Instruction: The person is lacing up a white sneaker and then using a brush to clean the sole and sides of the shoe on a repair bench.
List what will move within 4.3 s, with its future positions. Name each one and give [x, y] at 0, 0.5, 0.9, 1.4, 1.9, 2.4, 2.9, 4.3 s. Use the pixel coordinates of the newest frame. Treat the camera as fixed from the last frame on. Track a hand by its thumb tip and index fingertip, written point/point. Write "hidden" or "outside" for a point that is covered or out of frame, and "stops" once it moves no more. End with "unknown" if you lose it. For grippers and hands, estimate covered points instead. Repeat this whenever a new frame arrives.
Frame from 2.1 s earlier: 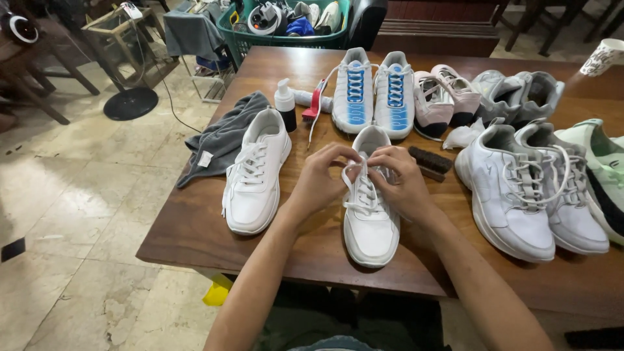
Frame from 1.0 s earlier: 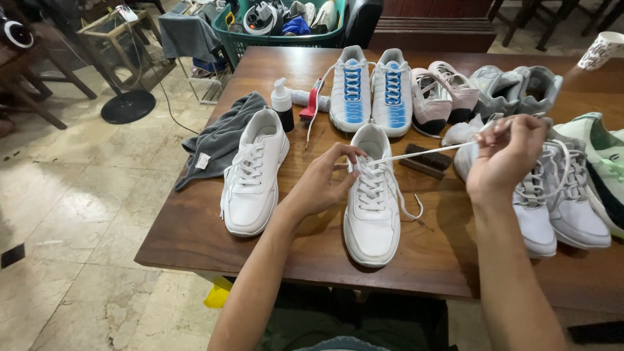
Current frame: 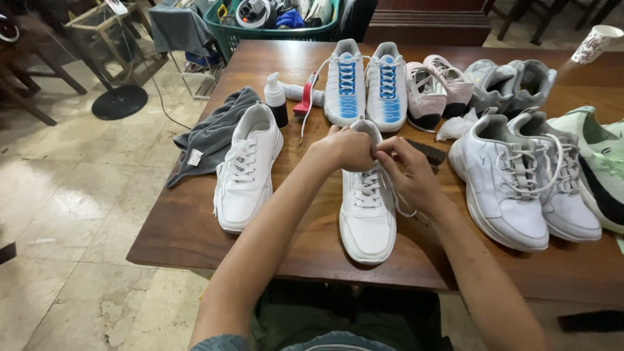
white lace-up sneaker: [368, 197] [352, 193] [346, 194] stops
left hand: [371, 160]/[370, 163] [358, 144]/[371, 129] [352, 143]/[362, 127] [347, 140]/[361, 129] stops
right hand: [376, 153]/[372, 151] [358, 170]/[360, 150] [366, 156]/[368, 151] [355, 167]/[353, 159] [344, 190]/[351, 180] [351, 174]/[354, 169] [359, 169]/[361, 167] [363, 169]/[369, 161]

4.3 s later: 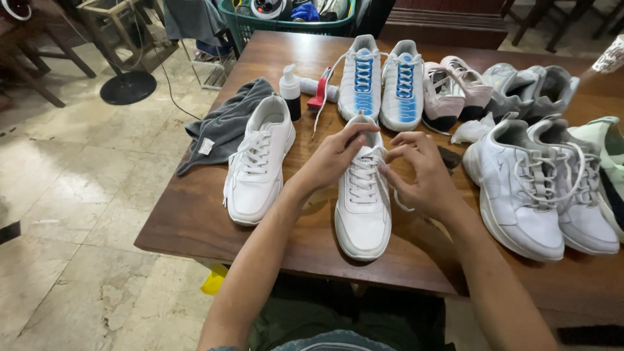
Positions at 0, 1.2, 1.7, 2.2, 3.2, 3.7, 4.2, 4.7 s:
white lace-up sneaker: [363, 193] [362, 193] [363, 193] [364, 190] [315, 180] [320, 181] [332, 186] [333, 187]
wooden shoe brush: [449, 158] [449, 158] [449, 158] [449, 158] [449, 158] [430, 152] [422, 140] [406, 137]
left hand: [363, 137]/[379, 124] [363, 138]/[375, 121] [360, 132]/[377, 118] [370, 142]/[377, 120] [321, 121]/[336, 114] [345, 127]/[344, 126] [353, 139]/[336, 149] [353, 138]/[338, 151]
right hand: [380, 168]/[387, 161] [378, 160]/[378, 143] [380, 155]/[383, 146] [386, 161]/[386, 142] [352, 197]/[352, 160] [429, 168]/[443, 137] [431, 138]/[437, 122] [393, 145]/[401, 125]

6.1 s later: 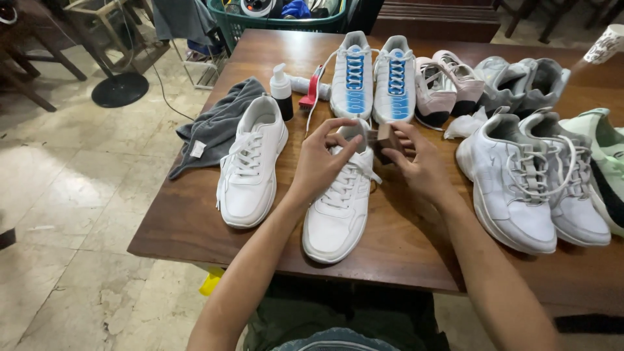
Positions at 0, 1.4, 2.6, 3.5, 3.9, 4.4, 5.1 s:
white lace-up sneaker: [340, 195] [347, 191] [355, 176] [352, 168] [361, 156] stops
wooden shoe brush: [388, 142] [379, 171] [405, 147] [413, 144] [362, 168] [344, 187] [366, 179]
left hand: [364, 140]/[357, 121] [345, 128]/[348, 121] [366, 109]/[354, 120] [330, 116]/[331, 133] [340, 116]/[343, 130] [327, 115]/[336, 122] [338, 127]/[341, 130]
right hand: [384, 150]/[392, 122] [372, 192]/[367, 156] [394, 158]/[410, 125] [412, 160]/[410, 128] [363, 181]/[359, 158] [344, 204]/[342, 173] [390, 178]/[389, 155]

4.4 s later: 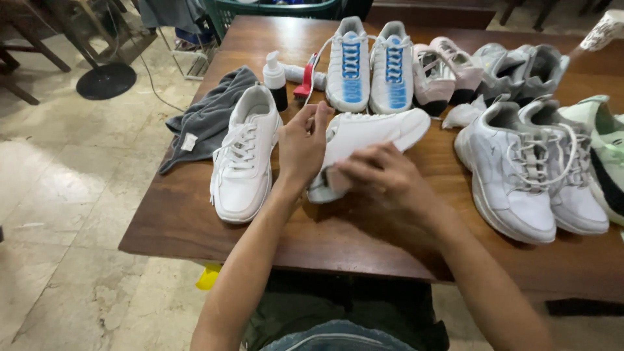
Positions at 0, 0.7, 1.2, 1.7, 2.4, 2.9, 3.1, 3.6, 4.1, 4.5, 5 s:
white lace-up sneaker: [363, 144] [361, 148] [360, 155] [373, 177] [376, 172] [367, 161] [376, 155] [402, 139] [379, 88] [342, 85] [329, 92]
wooden shoe brush: [343, 178] [368, 170] [386, 148] [422, 139] [435, 128] [414, 123] [414, 92] [422, 99] [416, 116] [375, 124] [401, 115]
left hand: [325, 103]/[333, 110] [336, 116]/[339, 120] [343, 121]/[345, 123] [357, 154]/[354, 148] [342, 205]/[323, 151] [350, 191]/[335, 151] [364, 188]/[337, 138] [400, 168]/[379, 132] [381, 123]/[342, 78] [345, 111]/[302, 75] [321, 101]/[277, 73]
right hand: [343, 196]/[340, 164] [390, 169]/[389, 145] [393, 160]/[383, 130] [416, 150]/[412, 124] [423, 142]/[428, 114] [414, 139]/[413, 95] [417, 109]/[412, 85] [437, 121]/[424, 70] [412, 142]/[414, 100] [381, 136]/[383, 113] [405, 132]/[412, 105]

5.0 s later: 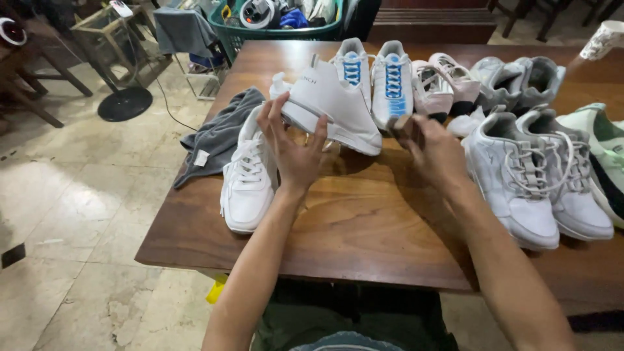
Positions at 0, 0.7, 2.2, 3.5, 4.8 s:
white lace-up sneaker: [331, 109] [332, 111] [328, 111] [329, 145] [329, 147]
wooden shoe brush: [403, 128] [402, 132] [395, 126] [400, 138] [380, 116]
left hand: [325, 117]/[283, 93] [325, 118]/[285, 95] [317, 117]/[279, 95] [257, 115]/[276, 97] [254, 111]/[282, 100]
right hand: [407, 144]/[412, 118] [402, 146]/[404, 121] [390, 144]/[400, 112] [404, 153]/[400, 127] [390, 125]/[373, 110]

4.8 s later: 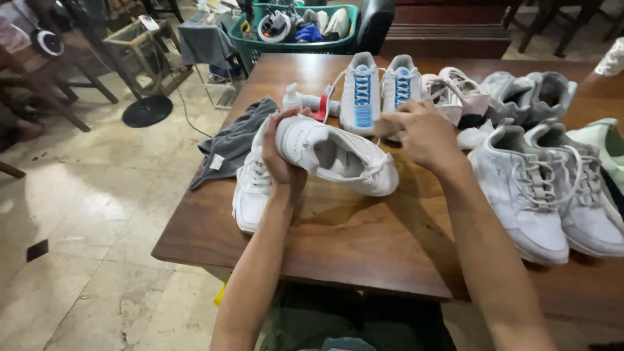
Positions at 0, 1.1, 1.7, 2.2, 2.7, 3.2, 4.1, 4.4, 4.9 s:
white lace-up sneaker: [337, 154] [337, 133] [341, 135] [342, 138] [344, 153] [350, 159] [351, 173] [354, 157] [342, 116]
wooden shoe brush: [388, 127] [394, 144] [418, 145] [400, 144] [411, 152] [405, 149] [401, 146] [408, 137] [337, 134]
left hand: [269, 118]/[295, 109] [304, 125]/[286, 114] [306, 126]/[287, 110] [301, 125]/[291, 107] [282, 121]/[299, 113] [291, 122]/[311, 114] [305, 135]/[319, 136] [294, 127]/[320, 120] [308, 132]/[300, 112]
right hand: [398, 135]/[381, 120] [402, 162]/[402, 134] [411, 158]/[417, 136] [407, 147]/[412, 122] [411, 163]/[411, 139] [405, 155]/[407, 141] [400, 152]/[403, 123] [397, 148]/[406, 123] [336, 151]/[335, 117]

